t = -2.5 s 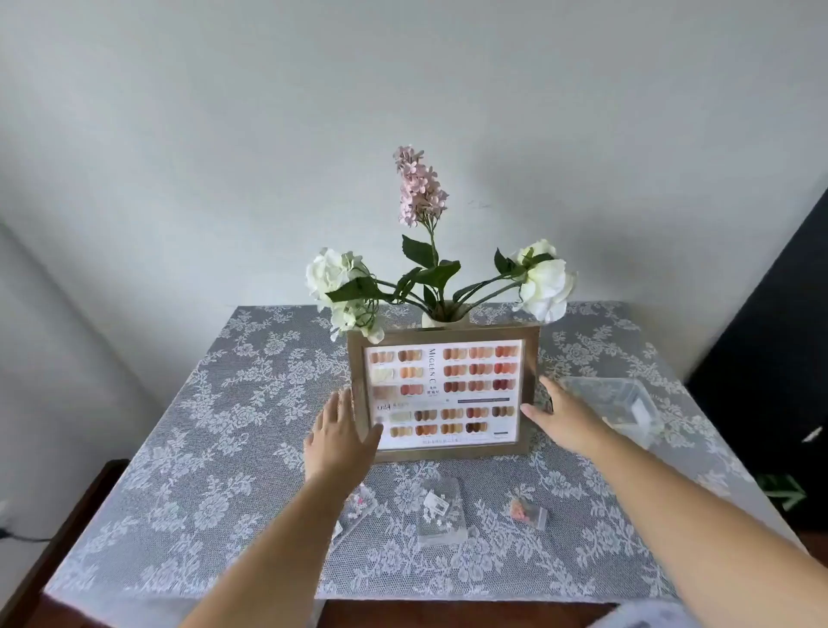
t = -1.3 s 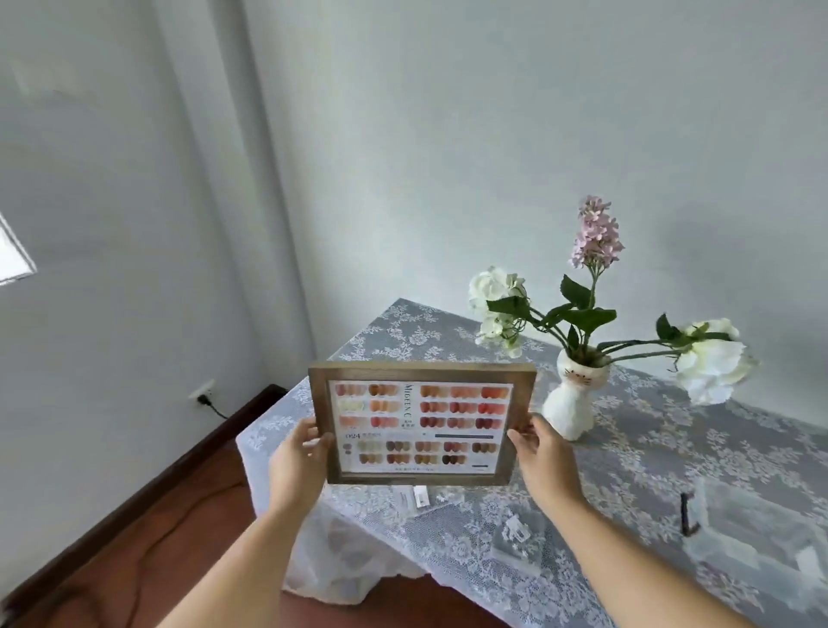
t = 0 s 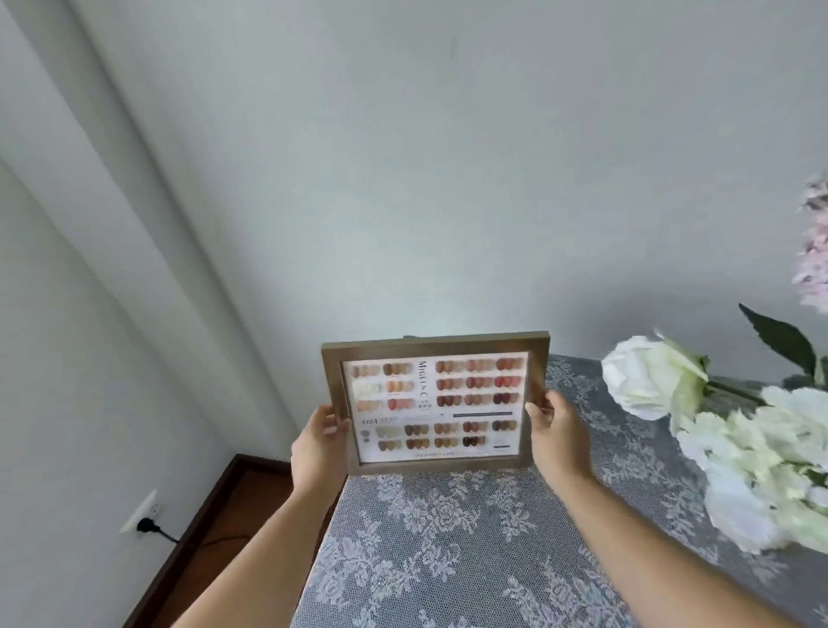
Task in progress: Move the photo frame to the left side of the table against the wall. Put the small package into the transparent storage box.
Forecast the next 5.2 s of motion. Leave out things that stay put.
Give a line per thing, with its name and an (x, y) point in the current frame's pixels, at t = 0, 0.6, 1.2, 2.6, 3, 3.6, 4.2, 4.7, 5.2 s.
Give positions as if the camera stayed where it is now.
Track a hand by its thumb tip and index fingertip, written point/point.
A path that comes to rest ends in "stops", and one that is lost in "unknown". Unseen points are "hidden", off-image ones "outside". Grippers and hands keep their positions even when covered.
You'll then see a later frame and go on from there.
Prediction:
photo frame with nail color chart: (437, 404) (475, 330) (477, 343) stops
left hand: (342, 419)/(345, 411) (401, 331)/(401, 325) (404, 341)/(402, 333) outside outside outside outside outside outside
right hand: (531, 404)/(532, 398) (553, 339)/(558, 338) (555, 356)/(560, 352) outside outside outside outside outside outside

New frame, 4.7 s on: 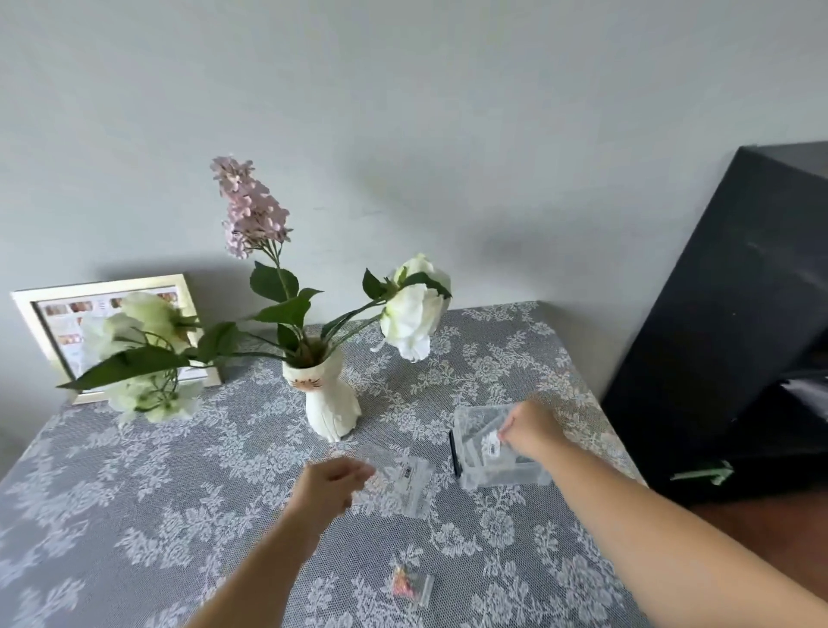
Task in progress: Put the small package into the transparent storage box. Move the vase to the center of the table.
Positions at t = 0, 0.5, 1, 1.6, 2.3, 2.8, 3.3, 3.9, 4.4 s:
small clear bag with label and pale beads: (399, 482) (460, 429) (503, 448) hidden hidden hidden hidden hidden hidden
small clear bag of orange beads: (410, 585) (410, 585) (410, 585) (410, 585) (416, 576) (419, 518) (484, 431) (493, 455) hidden
left hand: (370, 474)/(372, 475) (435, 437)/(433, 441) (492, 444)/(474, 428) (409, 513)/(406, 481) (422, 571)/(422, 548) (419, 508)/(420, 501) (488, 418)/(489, 418) (441, 436)/(438, 421) (319, 443)/(309, 428)
right hand: (509, 434)/(507, 431) (544, 429)/(542, 431) (548, 452)/(547, 444) (492, 477)/(475, 420) (501, 484)/(487, 401) (499, 480)/(489, 400) (525, 474)/(515, 397) (506, 455)/(512, 384) (365, 442)/(372, 396)

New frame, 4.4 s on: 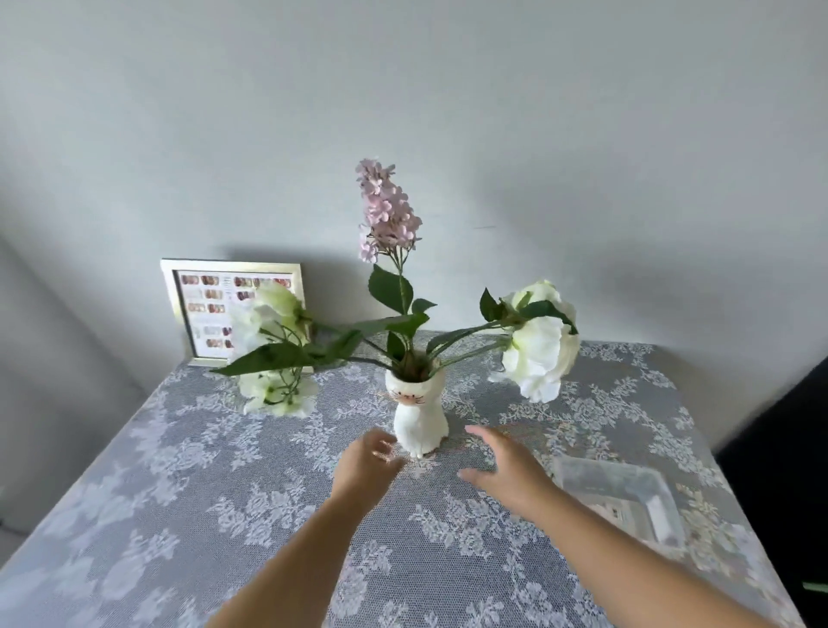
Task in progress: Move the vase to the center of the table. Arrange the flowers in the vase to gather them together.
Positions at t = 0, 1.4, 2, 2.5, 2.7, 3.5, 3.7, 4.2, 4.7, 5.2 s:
white cat-shaped vase: (418, 414) (419, 329) (416, 330) (403, 329) stops
white hydrangea stem: (269, 369) (317, 283) (325, 303) (322, 277) (322, 277) (329, 267) (335, 258) (370, 263) (386, 262) (370, 264)
cream rose stem: (277, 308) (306, 227) (287, 271) (278, 256) stops
large white rose stem: (540, 356) (520, 265) (513, 283) (494, 268) (494, 268) (471, 278) (460, 282) (437, 259) (412, 267) (421, 277)
white rose stem with dark leaves: (540, 304) (522, 236) (526, 249) (513, 247) stops
pink lilac stem: (386, 212) (389, 156) (395, 167) (380, 169) stops
left hand: (405, 459)/(397, 440) (416, 357)/(404, 328) (413, 360)/(399, 327) (392, 365)/(387, 346) (377, 326)/(373, 328) (343, 268)/(321, 263) (348, 263)/(330, 256) (381, 275)/(375, 273) (400, 276)/(401, 276) (383, 279)/(369, 250)
right hand: (455, 472)/(465, 421) (420, 360)/(439, 329) (419, 358)/(439, 327) (435, 347)/(435, 335) (460, 293)/(463, 289) (482, 275)/(487, 279) (476, 279)/(479, 281) (444, 275)/(454, 283) (430, 290)/(437, 293) (455, 282)/(454, 261)

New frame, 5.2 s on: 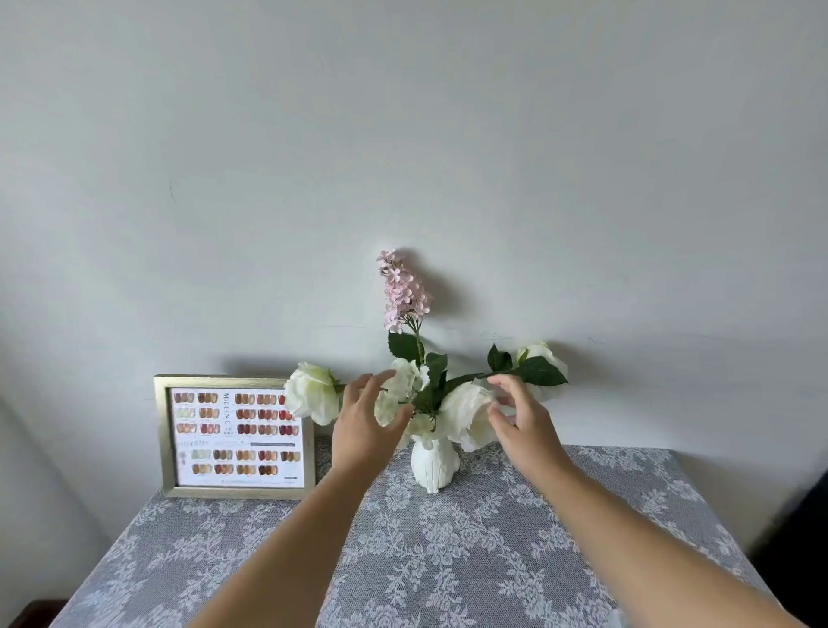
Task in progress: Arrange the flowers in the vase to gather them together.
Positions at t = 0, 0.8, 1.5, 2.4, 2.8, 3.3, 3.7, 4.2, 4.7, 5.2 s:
white hydrangea stem: (405, 395) (424, 406) (406, 408) (406, 408) (406, 408) (406, 408) (406, 408) (424, 405) (444, 401) (445, 399)
cream rose stem: (312, 392) (312, 392) (313, 384) (385, 357) (379, 374) (359, 379) (383, 363) (389, 361) stops
white rose stem with dark leaves: (540, 366) (540, 366) (540, 366) (540, 366) (540, 366) (540, 366) (540, 366) (540, 366) (538, 364) (535, 350)
left hand: (412, 405)/(396, 373) (432, 415)/(429, 380) (335, 387)/(296, 367) (385, 349)/(388, 352) (394, 380)/(387, 365) (370, 382)/(338, 377) (379, 367)/(380, 354) (445, 382)/(411, 354) (438, 388)/(412, 359) (437, 384)/(410, 357)
right hand: (487, 406)/(484, 383) (439, 375)/(433, 364) (455, 364)/(465, 350) (453, 404)/(461, 408) (460, 389)/(471, 399) (425, 368)/(426, 362) (434, 339)/(444, 359) (447, 331)/(452, 337) (539, 365)/(561, 362) (534, 351)/(541, 350)

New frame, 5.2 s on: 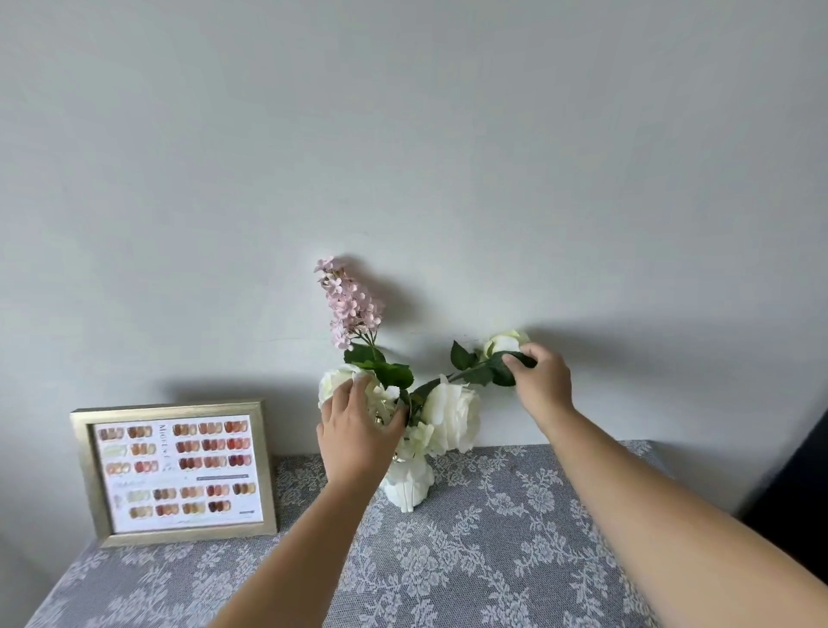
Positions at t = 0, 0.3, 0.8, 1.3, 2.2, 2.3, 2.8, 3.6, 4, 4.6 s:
white hydrangea stem: (404, 430) (397, 439) (392, 453) (386, 456) (384, 454) (386, 455) (384, 457) (380, 441) (377, 432) (378, 431)
cream rose stem: (340, 387) (338, 391) (344, 385) (344, 386) (348, 400) (350, 401) (354, 402) (353, 400) (345, 391) (349, 391)
large white rose stem: (452, 417) (452, 417) hidden hidden (443, 441) stops
white rose stem with dark leaves: (507, 354) (467, 323) (414, 365) (409, 376) (418, 376) (419, 377) (414, 382) stops
pink lilac stem: (348, 304) (348, 304) (348, 304) (348, 304) (348, 304) (348, 304) (348, 304) (348, 304) (353, 305) (364, 317)
left hand: (400, 401)/(369, 372) (401, 406)/(364, 369) (399, 416)/(371, 366) (397, 422)/(379, 367) (391, 430)/(341, 375) (395, 438)/(346, 378) (389, 440)/(344, 375) (390, 435)/(351, 376) (390, 433)/(354, 375) (392, 429)/(355, 370)
right hand: (506, 355)/(513, 352) (464, 344)/(472, 337) (410, 391)/(414, 383) (404, 404)/(400, 383) (436, 406)/(440, 367) (436, 420)/(446, 367) (446, 406)/(451, 358) (395, 344)/(394, 346) (370, 349)/(388, 343) (387, 359)/(394, 352)

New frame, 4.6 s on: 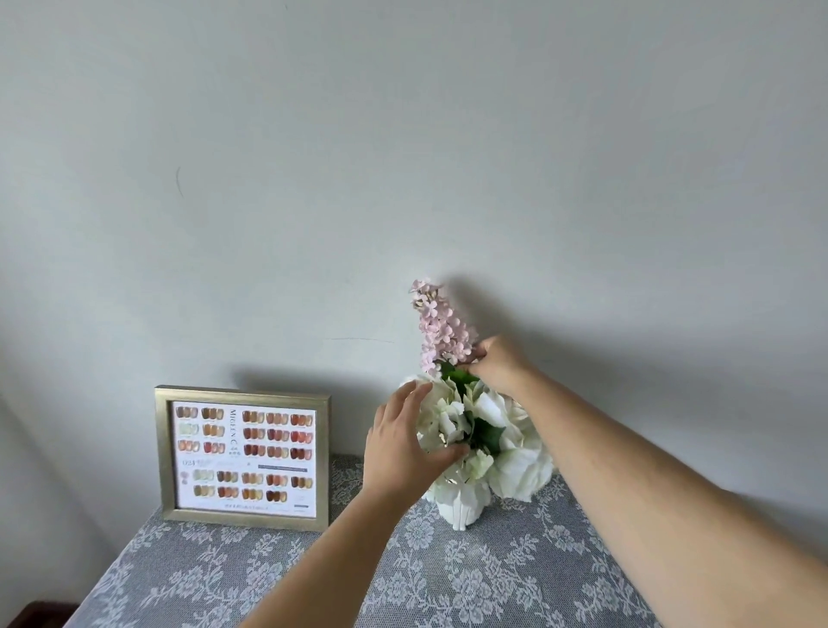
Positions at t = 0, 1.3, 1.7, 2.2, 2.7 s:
cream rose stem: (427, 401) (430, 416) (408, 416) (405, 422) (405, 422)
large white rose stem: (521, 466) (521, 466) (504, 469) (531, 460) (531, 460)
left hand: (468, 446)/(431, 380) (469, 456)/(418, 382) (465, 468)/(424, 395) (458, 483)/(430, 423) (445, 482)/(396, 419)
right hand: (457, 371)/(463, 364) (516, 391)/(512, 367) (498, 437)/(509, 389) (504, 497)/(542, 445) (518, 507)/(564, 454)

